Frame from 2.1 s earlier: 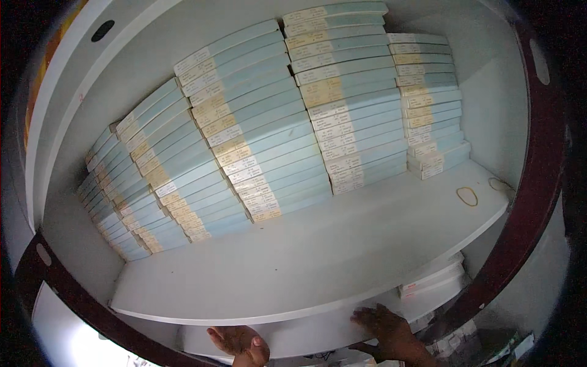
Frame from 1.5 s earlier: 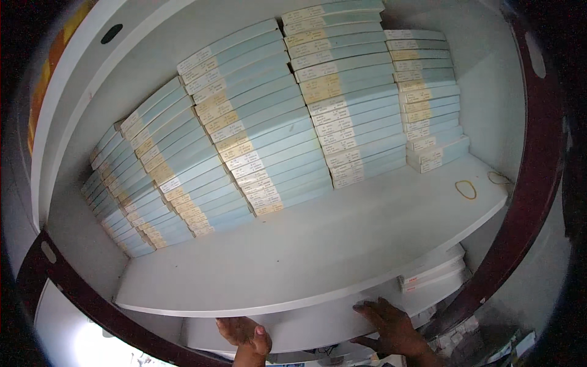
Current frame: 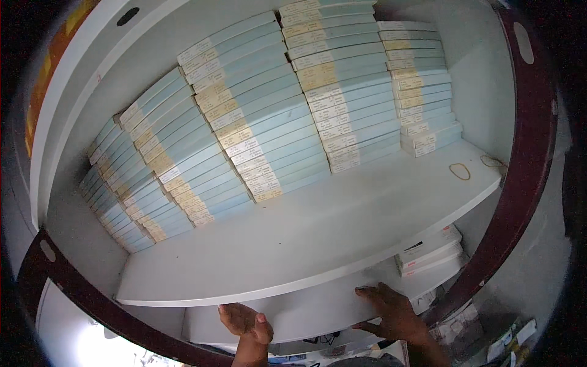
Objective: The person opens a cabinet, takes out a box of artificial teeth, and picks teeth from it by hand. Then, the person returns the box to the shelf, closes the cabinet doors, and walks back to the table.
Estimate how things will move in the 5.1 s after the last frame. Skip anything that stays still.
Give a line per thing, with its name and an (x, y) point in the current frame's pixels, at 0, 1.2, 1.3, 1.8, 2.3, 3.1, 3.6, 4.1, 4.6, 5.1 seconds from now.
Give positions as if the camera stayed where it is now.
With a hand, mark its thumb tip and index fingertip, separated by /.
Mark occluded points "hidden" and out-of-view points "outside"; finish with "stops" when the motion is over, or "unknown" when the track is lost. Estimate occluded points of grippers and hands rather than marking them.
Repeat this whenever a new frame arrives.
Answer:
pale blue and white box of artificial teeth: hidden hidden hidden hidden hidden hidden (421, 207) (410, 199) (407, 195) (416, 201)
left hand: (261, 314)/(214, 296) (253, 309)/(216, 293) (254, 307)/(215, 292) (255, 308)/(218, 291) (246, 298)/(210, 283) (292, 318)/(273, 299) (388, 233)/(399, 216) (394, 193)/(398, 178) stops
right hand: (356, 325)/(360, 290) (356, 326)/(362, 302) (356, 325)/(361, 301) (356, 326)/(361, 301) (352, 325)/(357, 300) (350, 329)/(351, 305) (421, 220)/(421, 215) (418, 188)/(412, 185) (419, 185)/(418, 191) (426, 194)/(421, 205)

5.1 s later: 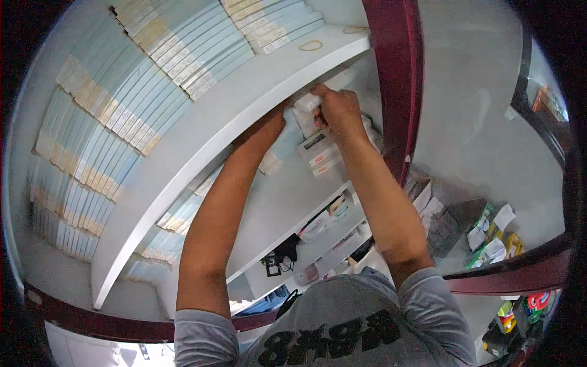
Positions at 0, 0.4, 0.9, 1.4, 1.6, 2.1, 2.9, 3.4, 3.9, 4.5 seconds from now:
pale blue and white box of artificial teeth: (309, 99) (336, 123) (328, 211) (244, 232) (236, 237) (218, 245) (203, 247) stops
left hand: (281, 98)/(281, 84) (281, 91)/(277, 77) (264, 195)/(268, 181) (219, 244)/(219, 241) (219, 247)/(218, 250) (176, 237)/(192, 229) (219, 260)/(211, 252) (237, 272)/(229, 262) stops
right hand: (313, 88)/(314, 100) (319, 144)/(317, 159) (372, 244)/(365, 238) (280, 231)/(291, 221) (268, 230)/(278, 220) (259, 186)/(266, 179) (253, 274)/(243, 256) (253, 263)/(245, 255) (254, 263)/(254, 258) (254, 262)/(249, 257)

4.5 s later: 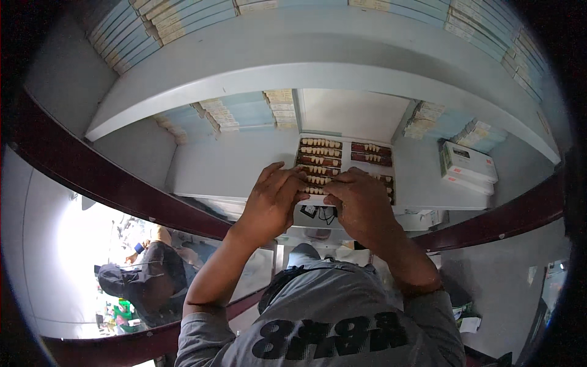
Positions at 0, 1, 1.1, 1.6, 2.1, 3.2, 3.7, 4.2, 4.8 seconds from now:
left hand: (301, 194)/(303, 183) (300, 189)/(305, 174) (300, 189)/(306, 170) (297, 191)/(306, 170) (304, 191)/(304, 175) (291, 165)/(289, 163) (296, 198)/(300, 190) (299, 193)/(302, 184) (279, 174)/(276, 167)
right hand: (330, 199)/(329, 190) (332, 197)/(336, 189) (335, 199)/(339, 186) (334, 197)/(336, 188) (335, 196)/(337, 186) (332, 190)/(337, 184) (344, 174)/(350, 168) (347, 174)/(343, 167) (342, 180)/(344, 177)

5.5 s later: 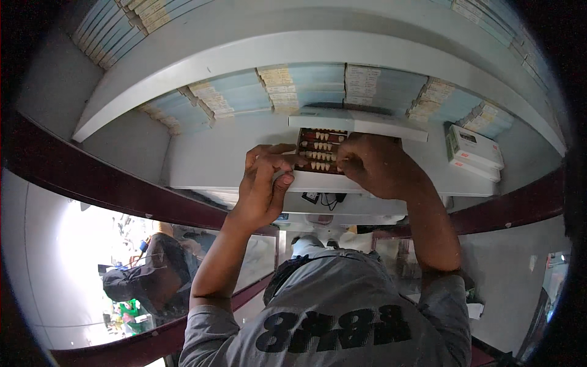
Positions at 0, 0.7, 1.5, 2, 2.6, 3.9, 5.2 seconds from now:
pale blue and white box of artificial teeth: (337, 144) (337, 144) (337, 144) (337, 144) (346, 147) (512, 138) (490, 89)
left hand: (288, 170)/(285, 163) (286, 169)/(280, 164) (293, 174)/(286, 166) (264, 182)/(259, 175) (305, 216)/(301, 229) (285, 201)/(285, 218) (292, 252)/(289, 262)
right hand: (346, 166)/(346, 163) (349, 165)/(353, 160) (344, 169)/(347, 165) (372, 212)/(375, 195) (373, 209)/(380, 164) (506, 171)/(518, 152) (494, 100)/(505, 85)

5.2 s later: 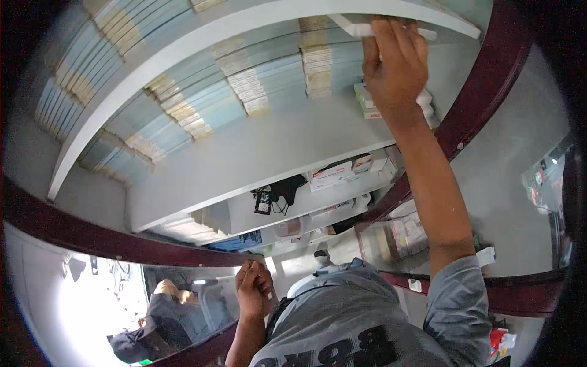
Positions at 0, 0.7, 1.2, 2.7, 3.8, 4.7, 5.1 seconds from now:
maroon-framed glass cabinet door: (124, 312) (124, 312) (117, 308) (166, 171) (227, 224) hidden hidden
maroon-framed glass cabinet door: (504, 193) (504, 193) (504, 193) (348, 68) (345, 180) hidden hidden
left hand: (254, 261)/(255, 272) (224, 362)/(230, 361) (203, 341)/(209, 333) (293, 233)/(282, 219) outside outside unknown
right hand: (371, 33)/(367, 12) (344, 103)/(353, 71) (410, 293)/(418, 288) (293, 222)/(300, 223) (319, 334)/(316, 327) unknown

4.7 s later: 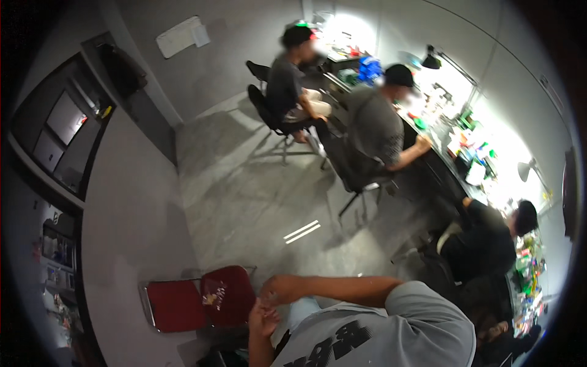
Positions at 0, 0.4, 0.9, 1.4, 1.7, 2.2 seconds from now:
small artificial teeth: hidden hidden hidden (180, 131) (191, 106) (203, 77)
left hand: (252, 295)/(265, 299) (241, 216)/(256, 220) (196, 169)/(207, 165) (176, 133)/(184, 131) (190, 108)/(195, 111) (199, 77)/(203, 80)
right hand: (270, 302)/(265, 296) (245, 230)/(244, 224) (200, 165)/(197, 165) (178, 128)/(178, 126) (189, 105)/(190, 103) (204, 76)/(203, 75)

